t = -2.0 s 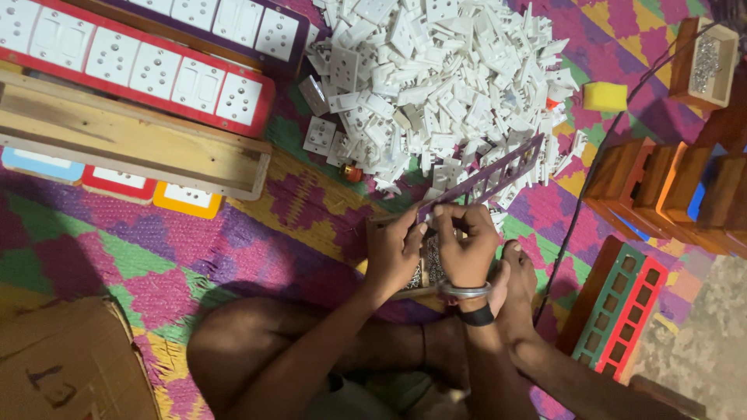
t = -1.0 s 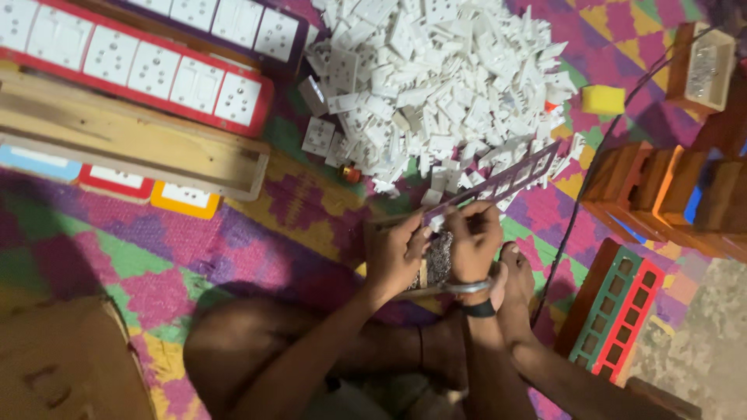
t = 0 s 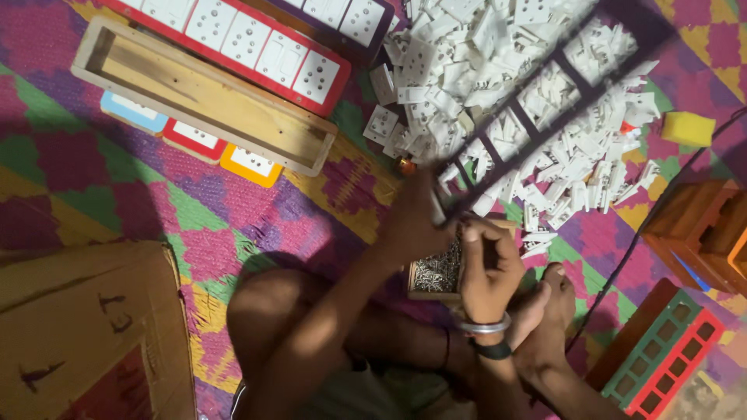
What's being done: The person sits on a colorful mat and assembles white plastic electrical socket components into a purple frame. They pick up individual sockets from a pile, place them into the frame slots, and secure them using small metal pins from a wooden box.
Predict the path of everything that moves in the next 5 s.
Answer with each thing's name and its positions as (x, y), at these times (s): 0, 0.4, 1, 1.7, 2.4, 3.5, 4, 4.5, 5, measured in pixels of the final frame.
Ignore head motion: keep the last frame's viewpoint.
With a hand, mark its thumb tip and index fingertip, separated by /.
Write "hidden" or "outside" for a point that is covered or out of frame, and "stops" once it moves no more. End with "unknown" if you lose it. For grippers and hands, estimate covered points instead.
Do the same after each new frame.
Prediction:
purple slotted frame: (549, 111) (493, 91) (515, 97) (506, 94) (527, 99) (501, 106) (483, 111) (518, 169) (527, 183)
white switch module: hidden hidden hidden hidden hidden hidden (538, 165) (468, 198) (454, 199)
left hand: (461, 219)/(442, 146) (436, 185)/(405, 106) (439, 185)/(416, 107) (436, 183)/(412, 104) (435, 191)/(413, 114) (422, 181)/(398, 111) (431, 167)/(411, 98) (436, 213)/(446, 145) (443, 225)/(454, 161)
right hand: (474, 230)/(474, 226) (386, 235)/(383, 220) (366, 238)/(359, 207) (427, 257)/(420, 243) (425, 264)/(434, 241) (442, 247)/(442, 236) (514, 144)/(539, 141) (457, 209)/(474, 196) (459, 206)/(461, 177)

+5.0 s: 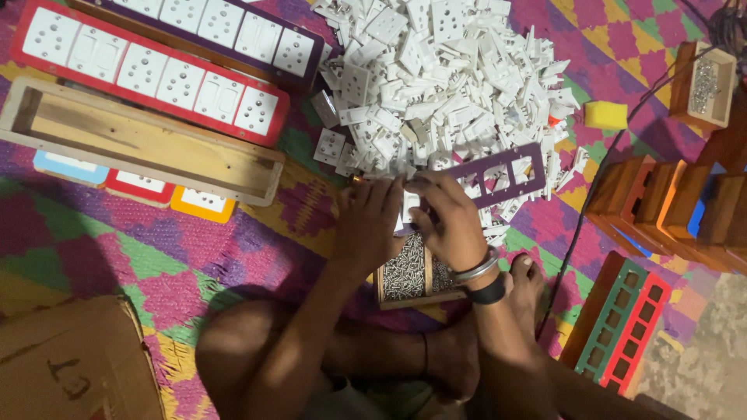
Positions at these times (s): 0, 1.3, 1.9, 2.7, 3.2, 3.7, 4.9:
purple slotted frame: (473, 183) (449, 149) (470, 178) (449, 171) (452, 179) (453, 188) (457, 179)
white switch module: (410, 208) (388, 189) (406, 204) (393, 197) (399, 202) (406, 211) (410, 207)
white switch module: hidden (436, 191) (420, 199) (406, 191) (412, 197) (418, 202) (420, 200)
left hand: (405, 233)/(404, 172) (398, 205)/(378, 143) (407, 228)/(405, 163) (395, 219)/(388, 155) (401, 222)/(399, 159) (402, 234)/(410, 181) (412, 232)/(406, 182)
right hand: (415, 213)/(412, 186) (444, 208)/(446, 193) (430, 194)/(427, 178) (399, 267)/(402, 253) (428, 242)/(423, 231) (432, 223)/(428, 216) (437, 212)/(437, 216)

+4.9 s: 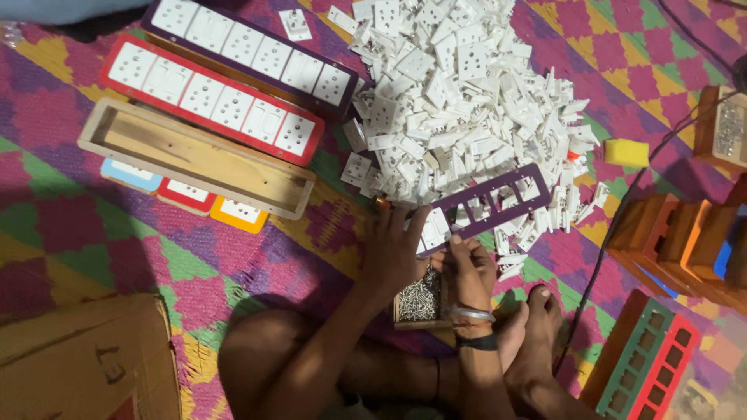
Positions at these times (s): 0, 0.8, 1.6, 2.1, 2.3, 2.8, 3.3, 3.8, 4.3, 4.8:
purple slotted frame: (476, 207) (471, 196) (468, 204) (469, 207) (472, 210) (475, 215) (483, 209) (477, 216) stops
right hand: (455, 238)/(455, 241) (432, 254)/(435, 254) (428, 283)/(429, 278) (440, 265)/(439, 256) (441, 255)/(438, 246) (436, 251)/(436, 246) (450, 247)/(456, 251) (437, 247)/(445, 251) (438, 250)/(440, 251) (434, 251)/(439, 253)

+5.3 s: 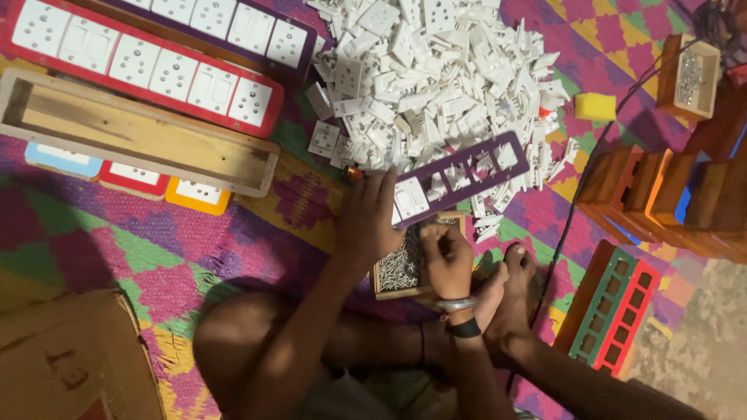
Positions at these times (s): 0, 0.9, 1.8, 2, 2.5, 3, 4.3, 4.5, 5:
purple slotted frame: (453, 177) (449, 174) (461, 196) (461, 196) (466, 197) (465, 195) (460, 202) (458, 180) (439, 166)
white switch module: (404, 201) (401, 197) (415, 210) (415, 211) (415, 214) (414, 213) (419, 217) (409, 200) (392, 192)
white switch module: (416, 195) (413, 192) (426, 208) (425, 208) (425, 211) (426, 209) (431, 215) (421, 196) (403, 186)
left hand: (404, 219)/(394, 161) (399, 222)/(391, 164) (405, 233)/(412, 175) (405, 231)/(410, 177) (407, 234)/(412, 180) (405, 232)/(410, 179) (409, 229)/(417, 181) (404, 222)/(400, 164) (393, 214)/(382, 156)
right hand: (421, 232)/(424, 227) (421, 247)/(423, 246) (433, 195)/(432, 190) (433, 193)/(434, 190) (431, 194)/(433, 185) (438, 193)/(439, 190) (428, 193)/(443, 189) (433, 206)/(440, 207) (396, 244)/(399, 239)

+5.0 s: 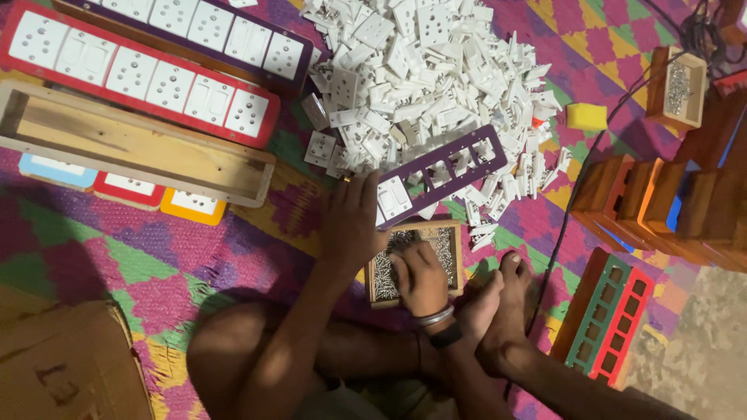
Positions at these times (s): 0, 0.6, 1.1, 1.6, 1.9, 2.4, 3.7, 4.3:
purple slotted frame: (434, 175) (459, 203) (456, 207) (460, 192) (474, 180) (462, 158) (446, 153) (446, 156)
white switch module: (388, 201) (409, 221) (408, 228) (410, 216) (422, 211) (420, 204) (409, 202) (414, 204)
white switch module: (399, 195) (417, 217) (419, 214) (421, 210) (432, 206) (426, 196) stops
left hand: (389, 223)/(378, 165) (399, 236)/(407, 180) (404, 234)/(410, 187) (418, 240)/(407, 177) (440, 261)/(451, 209) (425, 213)/(431, 169) (391, 191)/(414, 188) (392, 193)/(418, 200)
right hand: (392, 253)/(396, 247) (429, 212)/(424, 205) (412, 207)/(417, 200) (467, 204)/(463, 208) (482, 189)/(480, 194) (458, 214)/(452, 213) (435, 209)/(429, 207) (434, 203)/(429, 203)

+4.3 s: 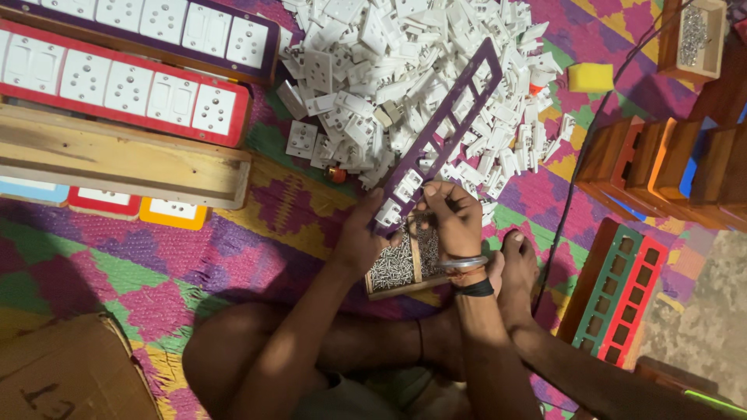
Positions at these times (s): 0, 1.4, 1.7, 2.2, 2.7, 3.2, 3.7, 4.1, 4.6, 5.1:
purple slotted frame: (438, 135) (435, 142) (441, 144) (441, 144) (442, 142) (445, 144) (449, 148) (439, 144) stops
left hand: (382, 180)/(410, 185) (383, 185)/(408, 184) (392, 190)/(410, 171) (390, 190)/(409, 171) (393, 191)/(411, 175) (396, 197)/(410, 171) (395, 195)/(413, 172) (390, 188)/(413, 175) (382, 182)/(410, 180) (388, 182)/(417, 174)
right hand: (429, 186)/(424, 185) (427, 192)/(433, 187) (429, 196)/(433, 189) (432, 192)/(435, 192) (431, 196)/(435, 187) (429, 195)/(435, 189) (436, 177)/(426, 203) (427, 188)/(434, 190) (434, 187)/(437, 190) (452, 170)/(433, 199)

